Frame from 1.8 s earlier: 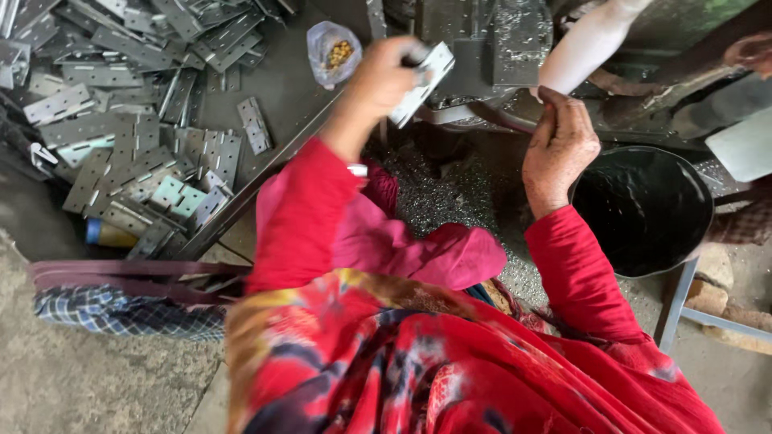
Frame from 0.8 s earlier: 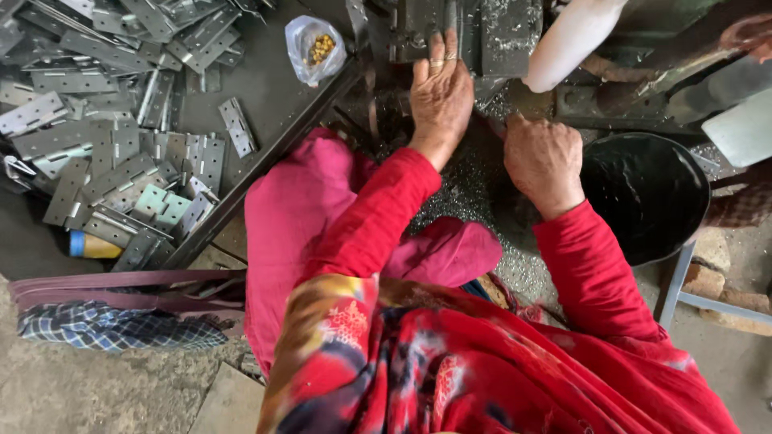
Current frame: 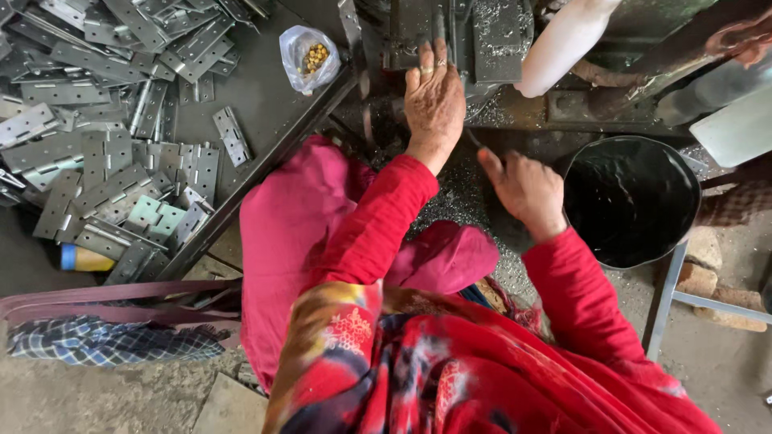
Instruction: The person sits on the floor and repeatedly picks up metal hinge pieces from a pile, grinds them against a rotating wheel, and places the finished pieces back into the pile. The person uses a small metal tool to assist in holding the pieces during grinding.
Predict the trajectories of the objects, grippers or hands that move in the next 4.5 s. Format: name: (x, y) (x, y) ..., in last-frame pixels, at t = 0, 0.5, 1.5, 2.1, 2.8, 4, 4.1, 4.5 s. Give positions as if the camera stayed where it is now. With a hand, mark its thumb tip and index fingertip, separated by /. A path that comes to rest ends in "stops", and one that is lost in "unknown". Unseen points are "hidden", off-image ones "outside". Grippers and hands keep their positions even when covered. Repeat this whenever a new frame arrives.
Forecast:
bent metal lever handle: (476, 142) (482, 139) (472, 151) (498, 144) (498, 141) (478, 165) (483, 154) (478, 159)
steel hinge with holes: (440, 36) (442, 20) outside (456, 72) (448, 30) (441, 29) (446, 22) (446, 22)
left hand: (453, 75)/(442, 57) (455, 65)/(442, 44) (491, 32)/(443, 8) (453, 87)/(464, 66) (463, 65)/(449, 58) (457, 60)/(447, 41) (459, 67)/(447, 45) (481, 55)/(443, 30)
right hand: (487, 165)/(511, 177) (495, 156)/(505, 179) (488, 168)/(502, 185) (534, 118)/(578, 63) (516, 114)/(544, 84) (489, 173)/(503, 176) stops

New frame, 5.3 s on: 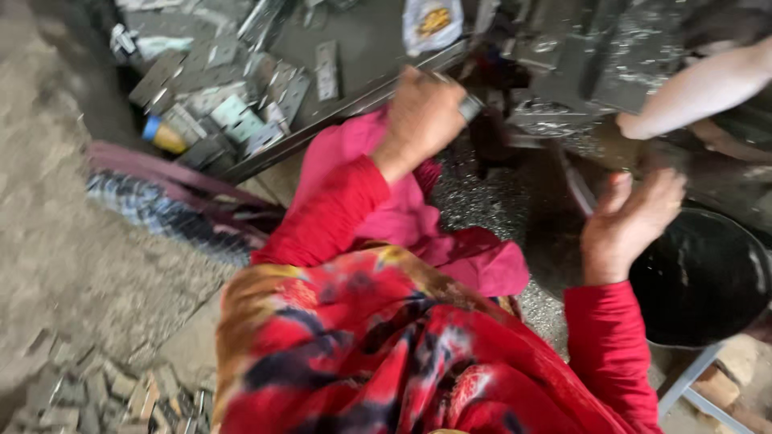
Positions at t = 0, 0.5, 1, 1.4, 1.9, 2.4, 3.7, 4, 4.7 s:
bent metal lever handle: (577, 187) (577, 187) (595, 161) (602, 168) (599, 156) (580, 159) (568, 174) (563, 175) (611, 170)
steel hinge with holes: (327, 70) (351, 57) (563, 61) (595, 64) (586, 50) (586, 47) (592, 47) (604, 49) (633, 55)
left hand: (463, 104)/(450, 102) (346, 65)/(336, 37) (542, 66)/(544, 31) (586, 91)/(585, 76) (576, 91)/(573, 75) (577, 81)/(572, 67) (616, 88)/(579, 47) unknown
right hand: (618, 179)/(659, 170) (625, 156)/(640, 140) (615, 151)/(647, 142) (616, 153)/(637, 151) (609, 150)/(632, 151) (596, 169)/(617, 176) (585, 187)/(586, 190) (569, 191)/(577, 204) (671, 138)/(683, 118)

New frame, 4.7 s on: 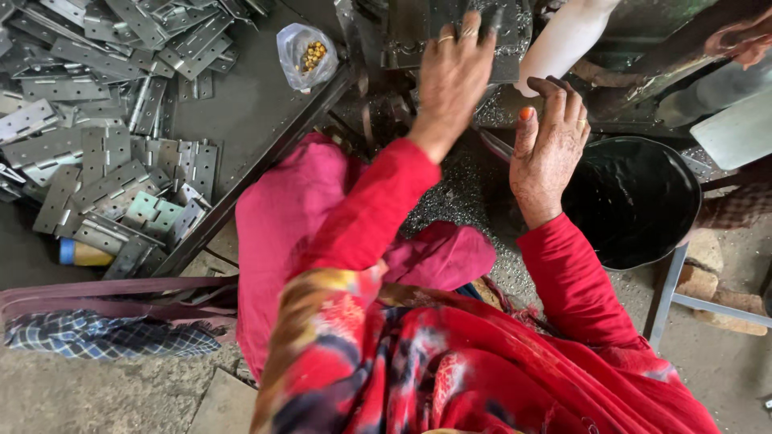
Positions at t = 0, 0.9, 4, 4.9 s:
bent metal lever handle: (495, 143) (482, 155) (493, 142) (493, 142)
steel hinge with holes: (487, 27) (453, 27) hidden hidden
left hand: (469, 51)/(480, 25) (456, 73)/(443, 57) unknown
right hand: (526, 102)/(538, 76) (491, 174)/(506, 184) (520, 114)/(546, 107) (511, 107)/(538, 95)

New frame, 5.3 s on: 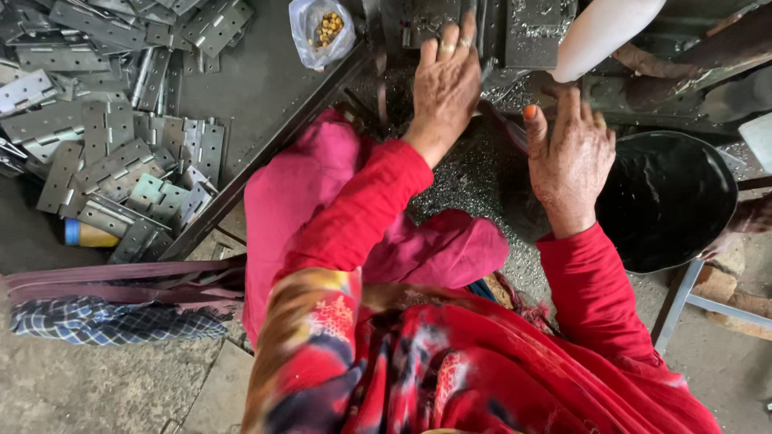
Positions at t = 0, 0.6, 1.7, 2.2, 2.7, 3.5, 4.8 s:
bent metal lever handle: (507, 128) (506, 138) (492, 149) (494, 148) (516, 146) (511, 139) (501, 133)
steel hinge with holes: (468, 24) (470, 21) (470, 14) (472, 9) (504, 21) (473, 8) outside
left hand: (468, 78)/(465, 51) (498, 48)/(469, 27) (506, 47)/outside (511, 49)/outside (482, 49)/(496, 25) (476, 43)/(466, 17) (510, 35)/outside
right hand: (527, 110)/(560, 98) (526, 150)/(537, 156) (509, 163)/(516, 167) (513, 160)/(527, 162) (561, 110)/(560, 91) (543, 133)/(558, 115) (525, 149)/(521, 159)

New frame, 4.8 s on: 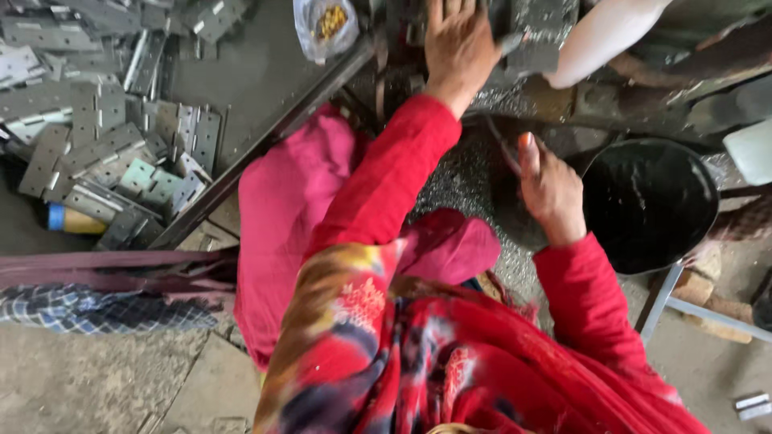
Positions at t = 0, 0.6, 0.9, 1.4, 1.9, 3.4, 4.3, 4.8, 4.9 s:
bent metal lever handle: (502, 143) (504, 153) (504, 153) (504, 153) (511, 146) (486, 164) (490, 157) (508, 153) (508, 153)
steel hinge with holes: hidden hidden (220, 23) (275, 80) (467, 37) (471, 18) outside (489, 80) (475, 70)
left hand: (515, 47)/(479, 2) (328, 67)/(324, 52) (229, 35)/(225, 16) (254, 77)/(256, 67) (464, 82)/(467, 49) (510, 76)/(466, 42) (523, 28)/outside (460, 95)/(469, 79) (469, 77)/(483, 61)
right hand: (525, 160)/(520, 169) (558, 141)/(582, 123) (534, 122)/(544, 108) (537, 113)/(546, 105) (531, 116)/(554, 117) (498, 176)/(507, 195) (499, 168)/(509, 183) (533, 124)/(557, 105) (534, 124)/(555, 105)

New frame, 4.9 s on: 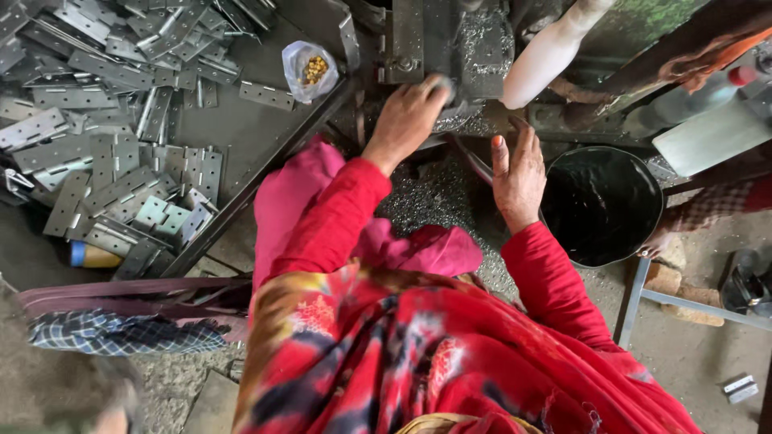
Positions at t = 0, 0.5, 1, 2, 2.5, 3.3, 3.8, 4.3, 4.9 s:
bent metal lever handle: (475, 164) (483, 165) (479, 160) (476, 154) (473, 161) (478, 155) (481, 177) (464, 150) (474, 147)
steel hinge with holes: (444, 93) (461, 87) (444, 59) (439, 46) (434, 43) (430, 29) (411, 83) hidden hidden
steel hinge with holes: (267, 95) (267, 95) (267, 95) (267, 95) (267, 95) (267, 95) (267, 95) (275, 100) (249, 103)
left hand: (440, 99)/(450, 85) (461, 113)/(442, 85) (444, 102)/(438, 85) (453, 81)/(439, 64) (460, 99)/(438, 56) (472, 81)/(431, 65) (417, 87)/(404, 78) (273, 107)/(264, 91) (247, 95)/(239, 93)
right hand: (498, 134)/(515, 116) (500, 142)/(514, 131) (495, 143)/(506, 137) (493, 159)/(499, 166) (487, 163)/(492, 172) (492, 159)/(495, 165) (502, 158)/(504, 154) (497, 115)/(493, 105) (488, 119)/(499, 113)

